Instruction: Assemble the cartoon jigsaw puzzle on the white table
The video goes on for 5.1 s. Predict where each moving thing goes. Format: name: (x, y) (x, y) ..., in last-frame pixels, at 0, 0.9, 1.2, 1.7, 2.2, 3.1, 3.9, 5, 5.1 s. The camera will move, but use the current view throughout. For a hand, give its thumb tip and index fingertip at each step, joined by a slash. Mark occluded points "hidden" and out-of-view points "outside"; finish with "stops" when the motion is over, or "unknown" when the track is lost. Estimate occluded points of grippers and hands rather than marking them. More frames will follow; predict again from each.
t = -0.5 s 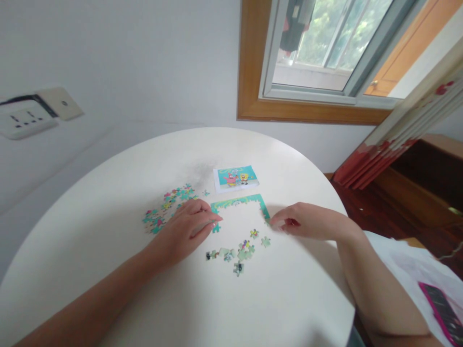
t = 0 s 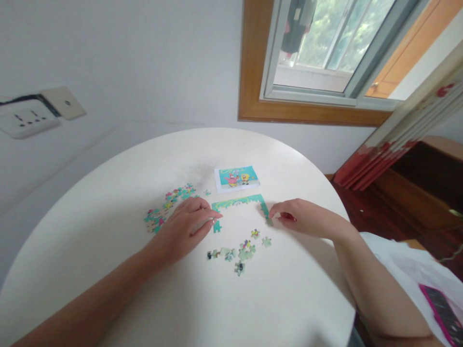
pale green edge puzzle piece: (251, 249) (251, 249) (251, 249) (251, 249) (251, 249) (251, 249) (253, 250) (231, 227) (228, 220)
left hand: (210, 220)/(220, 218) (211, 219)/(218, 218) (207, 223)/(213, 222) (209, 228)/(213, 225) (207, 222)/(211, 220) (208, 242)/(217, 241) (208, 225)/(216, 221) (225, 229)/(229, 232) (221, 224)/(225, 228)
right hand: (285, 221)/(271, 222) (271, 226)/(274, 219) (283, 227)/(280, 221) (282, 221)/(278, 219) (277, 243)/(269, 241) (260, 248)/(257, 257) (265, 251)/(262, 252) (238, 228)/(238, 232) (230, 218)/(232, 225)

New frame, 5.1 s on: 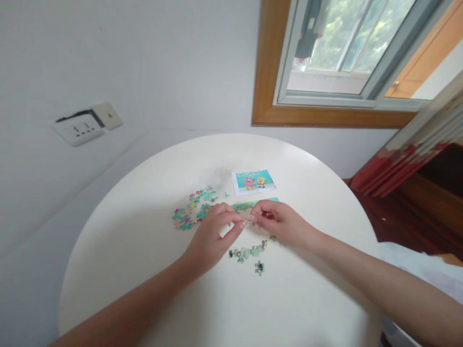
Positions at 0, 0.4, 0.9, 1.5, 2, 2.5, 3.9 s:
pale green edge puzzle piece: (249, 220) (239, 221) (240, 233) stops
left hand: (243, 223)/(246, 227) (228, 220)/(234, 219) (226, 222)/(234, 222) (227, 226)/(236, 230) (227, 226)/(236, 229) (226, 225)/(236, 229) (227, 222)/(240, 218)
right hand: (252, 217)/(253, 224) (243, 220)/(246, 228) (240, 224)/(248, 229) (243, 242)/(239, 244) (249, 238)/(240, 237) (251, 236)/(240, 237) (275, 202)/(261, 202)

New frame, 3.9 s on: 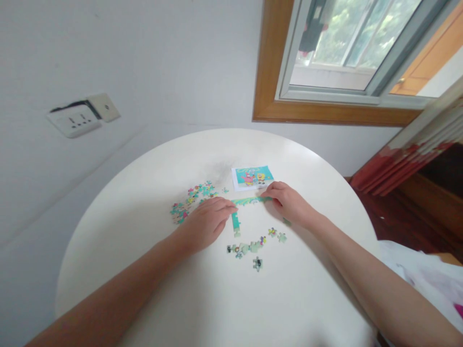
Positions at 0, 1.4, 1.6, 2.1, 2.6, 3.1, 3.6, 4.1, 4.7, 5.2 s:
left hand: (226, 217)/(238, 214) (233, 221)/(240, 204) (233, 220)/(240, 204) (235, 232)/(242, 205) (235, 232)/(242, 206) (235, 232)/(242, 206) (235, 232)/(243, 206) (237, 234)/(243, 207) (230, 219)/(239, 199) (232, 250)/(239, 237)
right hand: (275, 199)/(260, 198) (285, 203)/(277, 199) (287, 202)/(277, 200) (296, 225)/(294, 223) (295, 226)/(294, 223) (294, 224)/(295, 223) (293, 225)/(294, 223) (292, 224)/(294, 222) (295, 210)/(291, 213) (261, 251)/(258, 244)

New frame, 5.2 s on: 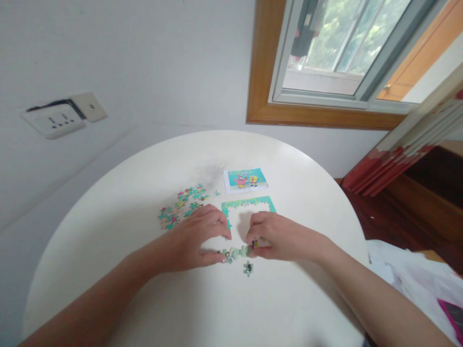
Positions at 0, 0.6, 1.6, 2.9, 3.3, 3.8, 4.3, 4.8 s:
puzzle piece with black tip: (221, 254) (221, 253) (222, 251) (218, 254) (218, 254) (223, 250) (253, 221) (254, 223)
left hand: (222, 256)/(230, 242) (221, 257)/(224, 250) (216, 251)/(220, 249) (214, 255)/(217, 251) (213, 255)/(217, 251) (222, 251)/(217, 252) (223, 226)/(229, 220) (222, 226)/(230, 223)
right hand: (252, 256)/(249, 249) (249, 257)/(247, 253) (227, 260)/(224, 250) (229, 253)/(222, 251) (228, 254)/(222, 247) (224, 254)/(225, 256) (255, 216)/(260, 222) (275, 213)/(269, 218)

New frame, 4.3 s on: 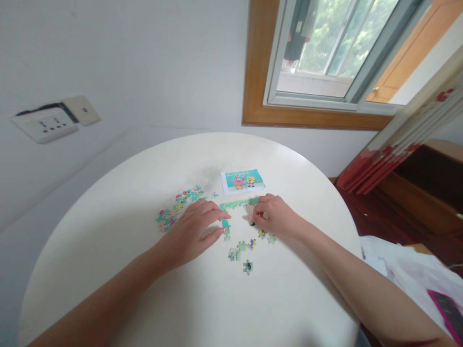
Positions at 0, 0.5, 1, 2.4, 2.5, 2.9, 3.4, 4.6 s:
green puzzle piece with black patch: (247, 267) (247, 267) (247, 267) (252, 266) (252, 265) (255, 264) (265, 211) (256, 217)
left hand: (222, 227)/(228, 220) (221, 227)/(229, 223) (224, 248)/(232, 243) (249, 274)/(253, 259) (250, 271)/(252, 257) (249, 266)/(251, 262) (247, 228)/(255, 220) (247, 225)/(245, 220)
right hand: (253, 216)/(258, 222) (272, 213)/(267, 217) (266, 250)/(257, 250) (259, 266)/(254, 258) (259, 266)/(255, 258) (259, 271)/(257, 263) (269, 213)/(267, 219) (263, 214)/(263, 220)

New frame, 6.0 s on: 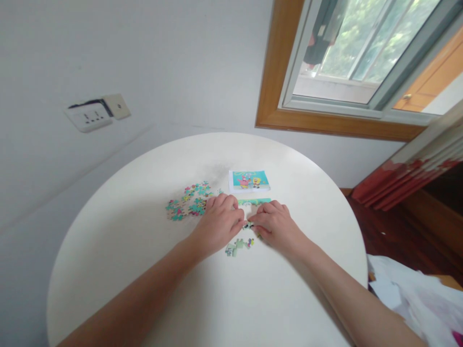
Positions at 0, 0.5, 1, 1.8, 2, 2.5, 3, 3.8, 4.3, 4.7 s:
green and blue puzzle piece: (230, 251) (230, 251) (230, 251) (230, 251) (230, 251) (230, 251) (230, 251) (231, 254) (241, 234) (247, 219)
left hand: (244, 221)/(240, 223) (244, 223)/(243, 219) (243, 224)/(245, 222) (242, 222)/(246, 220) (234, 215)/(241, 217) (241, 225)/(245, 222) (241, 218)/(243, 218) (233, 217)/(241, 217) (235, 217)/(241, 217) (243, 217)/(243, 222)
right hand: (256, 228)/(248, 223) (256, 227)/(252, 223) (256, 228)/(251, 223) (258, 228)/(250, 227) (257, 228)/(248, 228) (261, 225)/(254, 219) (269, 236)/(264, 231) (231, 263)/(236, 249) (243, 235)/(246, 237) (253, 216)/(255, 222)

